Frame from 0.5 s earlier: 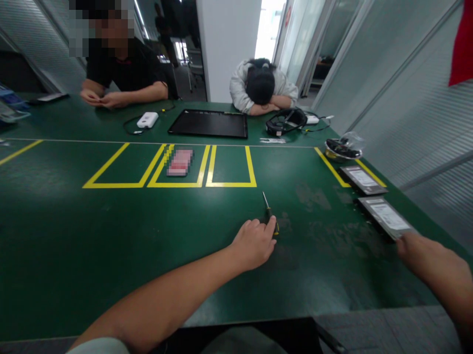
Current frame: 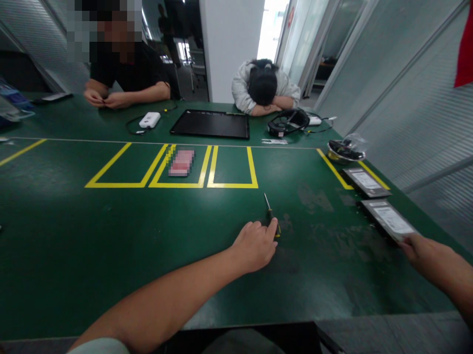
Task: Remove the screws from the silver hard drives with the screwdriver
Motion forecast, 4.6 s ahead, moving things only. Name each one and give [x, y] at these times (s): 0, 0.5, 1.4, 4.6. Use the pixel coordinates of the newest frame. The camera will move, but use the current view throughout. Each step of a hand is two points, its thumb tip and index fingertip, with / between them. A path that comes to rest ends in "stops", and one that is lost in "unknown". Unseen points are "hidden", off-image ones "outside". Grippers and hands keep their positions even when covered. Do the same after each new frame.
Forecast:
right hand: [398, 243]/[401, 248] [398, 243]/[399, 247] [401, 245]/[400, 248] [417, 227]/[420, 235]

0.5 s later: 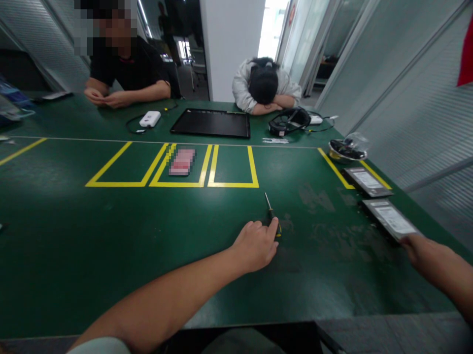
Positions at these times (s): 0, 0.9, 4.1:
right hand: [400, 243]/[401, 247] [402, 245]/[402, 248] [418, 227]/[422, 235]

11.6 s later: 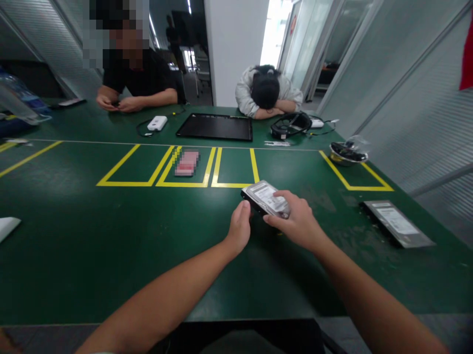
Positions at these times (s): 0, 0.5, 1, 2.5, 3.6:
silver hard drive with white label: [267, 199] [246, 209] [244, 226] [244, 230] [244, 230]
left hand: [247, 199]/[257, 201] [236, 198]/[241, 203] [235, 210]/[230, 226] [215, 208]/[222, 202] [229, 205]/[229, 203]
right hand: [266, 216]/[273, 196] [239, 233]/[248, 205] [233, 259]/[232, 221] [232, 261]/[225, 238] unknown

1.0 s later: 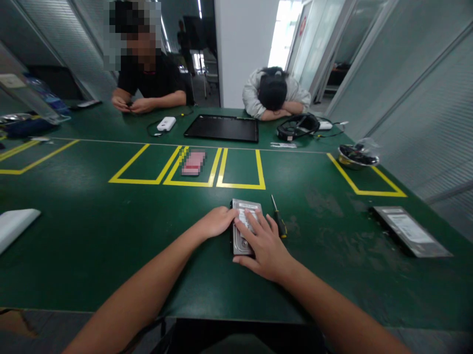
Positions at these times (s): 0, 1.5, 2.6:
left hand: [239, 211]/[234, 226] [219, 208]/[226, 202] [233, 205]/[233, 203]
right hand: [236, 259]/[235, 221] [234, 261]/[228, 237] unknown

